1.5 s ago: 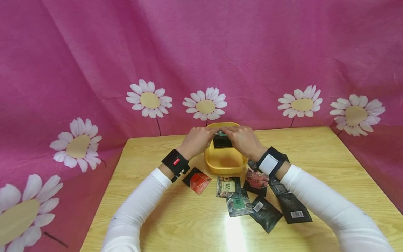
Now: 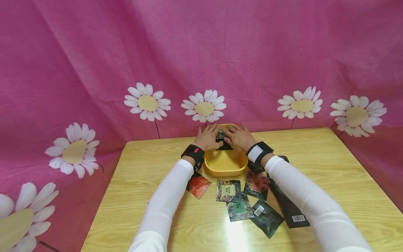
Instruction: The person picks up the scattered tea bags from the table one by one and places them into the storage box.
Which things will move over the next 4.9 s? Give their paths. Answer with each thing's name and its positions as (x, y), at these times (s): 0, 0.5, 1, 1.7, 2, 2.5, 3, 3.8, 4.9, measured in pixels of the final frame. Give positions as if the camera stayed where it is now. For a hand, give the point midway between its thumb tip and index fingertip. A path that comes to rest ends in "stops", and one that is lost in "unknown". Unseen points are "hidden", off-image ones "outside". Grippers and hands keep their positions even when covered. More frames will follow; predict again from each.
yellow-label tea bag: (229, 190) (229, 190) (229, 190) (229, 190) (229, 191) (227, 193) (225, 161) (222, 130) (222, 136)
left hand: (224, 133) (221, 142) (216, 175) (230, 195) (229, 193) (227, 194) (224, 164) (221, 127) (224, 135)
right hand: (225, 133) (226, 140) (225, 174) (233, 195) (232, 195) (234, 193) (232, 162) (228, 127) (225, 138)

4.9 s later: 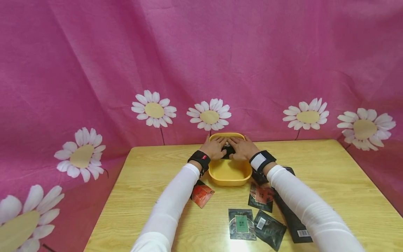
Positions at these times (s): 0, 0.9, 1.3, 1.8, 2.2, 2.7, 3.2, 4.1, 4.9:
green-label tea bag: (242, 224) (242, 224) (242, 224) (239, 224) (236, 219) (235, 201) (232, 164) (227, 142) (227, 144)
left hand: (229, 143) (228, 196) (236, 222) (238, 223) (233, 218) (230, 198) (229, 165) (228, 143) (230, 143)
right hand: (230, 146) (243, 187) (241, 220) (242, 224) (244, 218) (240, 201) (237, 164) (232, 143) (230, 144)

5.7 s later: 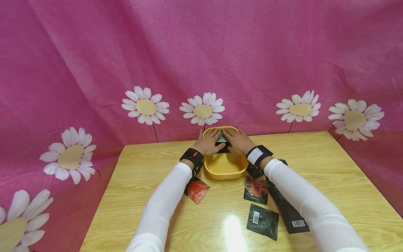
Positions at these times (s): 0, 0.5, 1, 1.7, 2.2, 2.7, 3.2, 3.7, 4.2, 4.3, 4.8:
red and black tea bag: (197, 190) (197, 190) (197, 190) (196, 192) (197, 196) (199, 199) (206, 202) (217, 175) (224, 151) (224, 147) (223, 135)
left hand: (224, 136) (210, 152) (197, 189) (200, 191) (200, 193) (200, 200) (206, 198) (215, 173) (220, 151) (221, 147) (224, 134)
right hand: (227, 139) (225, 147) (205, 193) (200, 191) (202, 192) (205, 197) (214, 197) (222, 172) (230, 150) (230, 146) (229, 134)

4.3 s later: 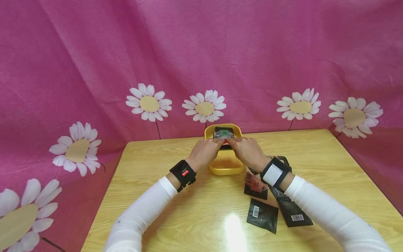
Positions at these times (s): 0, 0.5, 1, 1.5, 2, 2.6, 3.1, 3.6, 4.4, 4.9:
red and black tea bag: (225, 143) (225, 131) stops
black tea bag with barcode: (263, 216) (263, 216) (263, 216) (263, 216) (263, 216) (263, 216) (263, 216) (263, 216) (260, 207) (244, 179)
left hand: (222, 143) (225, 131) (224, 132) (224, 133) (224, 132) (232, 158) (256, 212) (259, 217) (248, 205) (237, 178)
right hand: (231, 142) (230, 131) (228, 132) (225, 134) (225, 135) (244, 154) (261, 198) (262, 214) (264, 206) (249, 178)

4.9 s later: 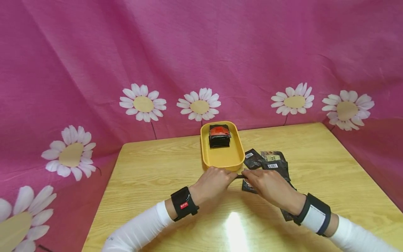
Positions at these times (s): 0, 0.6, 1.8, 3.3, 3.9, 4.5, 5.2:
black tea bag with barcode: (241, 176) (225, 141) (218, 131) stops
pink-label tea bag: (249, 186) (249, 186) (249, 186) (249, 186) (249, 186) (253, 186) (243, 192)
left hand: (233, 175) (223, 144) (219, 132) (239, 171) (254, 184) (252, 185) (237, 192)
right hand: (245, 175) (232, 142) (221, 132) (247, 155) (257, 181) (255, 187) (249, 190)

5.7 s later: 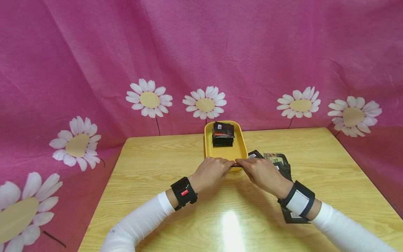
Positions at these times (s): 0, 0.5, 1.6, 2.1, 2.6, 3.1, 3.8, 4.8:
pink-label tea bag: (236, 164) (227, 143) (226, 156) stops
black tea bag with barcode: (293, 215) (293, 215) (293, 215) (293, 215) (293, 215) (288, 205) (291, 201) (253, 158)
left hand: (233, 164) (225, 146) (227, 152) (258, 173) (285, 190) (280, 195) (283, 195) (249, 159)
right hand: (240, 163) (232, 145) (237, 152) (266, 170) (284, 193) (282, 199) (288, 197) (256, 160)

